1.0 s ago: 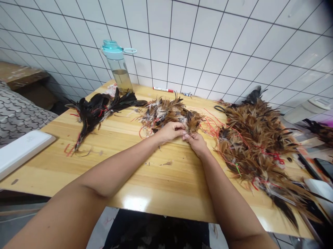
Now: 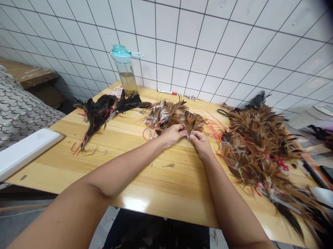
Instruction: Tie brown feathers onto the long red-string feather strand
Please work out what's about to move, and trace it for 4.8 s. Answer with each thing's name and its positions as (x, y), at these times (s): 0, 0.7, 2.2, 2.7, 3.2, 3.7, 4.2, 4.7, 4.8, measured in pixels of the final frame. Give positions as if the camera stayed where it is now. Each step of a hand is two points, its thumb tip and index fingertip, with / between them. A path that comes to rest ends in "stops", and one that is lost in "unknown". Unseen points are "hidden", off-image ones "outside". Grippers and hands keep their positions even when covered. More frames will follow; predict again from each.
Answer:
brown feather bundle: (192, 124) (195, 125) (193, 123) (188, 127) (198, 124) (184, 131) (184, 136) (176, 129) (184, 123)
left hand: (191, 133)/(188, 133) (191, 133)/(191, 132) (168, 117)/(170, 117) (180, 126)/(180, 125) (175, 127)/(177, 130) (183, 130)/(184, 135) (189, 137)/(187, 141) (178, 130)/(178, 133) (180, 135)/(181, 138)
right hand: (189, 136)/(189, 136) (189, 135)/(188, 140) (193, 131)/(192, 138) (186, 136)/(184, 142) (197, 130)/(194, 135) (187, 141)/(184, 140) (186, 141)/(185, 141) (185, 138)/(181, 143) (189, 135)/(185, 139)

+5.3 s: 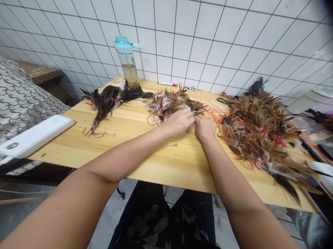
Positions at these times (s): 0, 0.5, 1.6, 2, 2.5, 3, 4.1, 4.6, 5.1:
brown feather bundle: (194, 110) (178, 117) (176, 117) (193, 108) (197, 106) (195, 107) (194, 110) stops
left hand: (191, 122)/(190, 124) (181, 116)/(182, 117) (179, 115)/(181, 118) (187, 117)/(185, 120) (191, 116)/(188, 118) (189, 115)/(190, 113) (185, 118)/(190, 121) (187, 121)/(188, 123) (187, 120)/(188, 120)
right hand: (195, 119)/(194, 121) (184, 122)/(182, 128) (182, 122)/(184, 128) (190, 118)/(194, 121) (190, 116)/(192, 119) (191, 113)/(190, 121) (188, 123)/(187, 127) (188, 126)/(186, 131) (189, 125)/(186, 127)

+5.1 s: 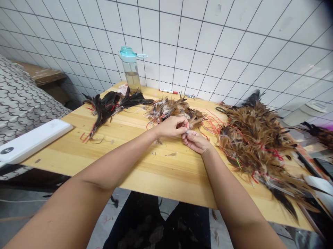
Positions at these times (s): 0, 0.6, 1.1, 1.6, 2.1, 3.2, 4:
brown feather bundle: (193, 123) (191, 121) (186, 126) (188, 126) (187, 124) (190, 125) (188, 126)
right hand: (188, 136)/(184, 137) (193, 123)/(191, 128) (184, 130)/(184, 128) (188, 128)/(188, 130) (189, 131)/(183, 130) (189, 129)/(188, 129) (187, 129)/(187, 130)

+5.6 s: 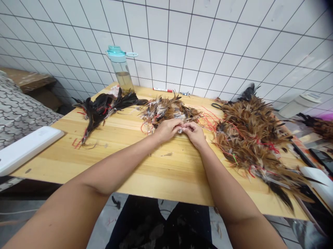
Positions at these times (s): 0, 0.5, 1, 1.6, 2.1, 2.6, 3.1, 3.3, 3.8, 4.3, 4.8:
brown feather bundle: (183, 125) (183, 125) (183, 124) (183, 124) (183, 125) (184, 125) (184, 125) (184, 125) (185, 125) (182, 124) (186, 117)
right hand: (182, 128)/(182, 128) (185, 128)/(184, 129) (187, 127)/(187, 128) (183, 130)/(184, 131) (185, 131)/(185, 133) (181, 134)/(181, 134) (185, 131)/(185, 135) (186, 131)/(185, 134) (191, 131)/(189, 133) (183, 132)/(184, 135) (180, 130)/(180, 132)

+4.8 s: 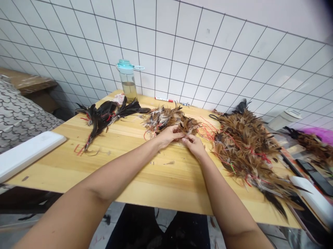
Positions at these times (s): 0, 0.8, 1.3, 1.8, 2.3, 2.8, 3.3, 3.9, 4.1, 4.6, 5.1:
brown feather bundle: (187, 127) (222, 125) (277, 178) (270, 183) hidden hidden hidden hidden hidden hidden hidden
brown feather tuft with red tie: hidden hidden hidden hidden hidden hidden hidden (195, 126) (197, 125) (192, 136) (198, 136)
left hand: (187, 135)/(184, 132) (180, 134)/(182, 133) (180, 137)/(182, 137) (180, 139)/(182, 138) (180, 138)/(181, 138) (180, 139)/(181, 139) (179, 134)/(182, 134) (194, 138)/(198, 137) (197, 133)/(197, 135) (189, 134)/(188, 134) (196, 134)/(197, 133)
right hand: (182, 139)/(182, 141) (216, 134)/(211, 137) (280, 188)/(277, 193) (270, 188)/(272, 189) (257, 196)/(255, 190) (273, 172)/(275, 177) (227, 144)/(229, 138) (205, 140)/(203, 139) (206, 141)/(204, 141) (202, 141)/(201, 142) (192, 146)/(193, 150)

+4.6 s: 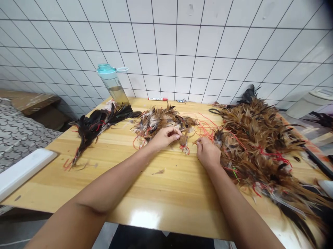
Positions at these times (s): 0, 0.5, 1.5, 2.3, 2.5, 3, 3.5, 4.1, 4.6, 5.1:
brown feather tuft with red tie: (183, 140) (189, 140) (192, 133) (199, 131) (212, 129) (282, 145) (324, 179) (298, 186) hidden hidden
left hand: (180, 136)/(181, 136) (186, 137)/(187, 136) (187, 138)/(188, 137) (187, 146)/(186, 148) (183, 142)/(184, 143) (181, 140)/(186, 141) (183, 143)/(185, 144) (183, 144)/(185, 146) (185, 146)/(188, 145) (183, 141)/(184, 143)
right hand: (198, 143)/(198, 143) (186, 150)/(188, 154) (190, 144)/(188, 149) (197, 141)/(195, 146) (208, 137)/(205, 142) (273, 160)/(273, 165) (319, 195)/(323, 203) (300, 196)/(303, 200) (227, 152)/(226, 150) (190, 144)/(190, 143)

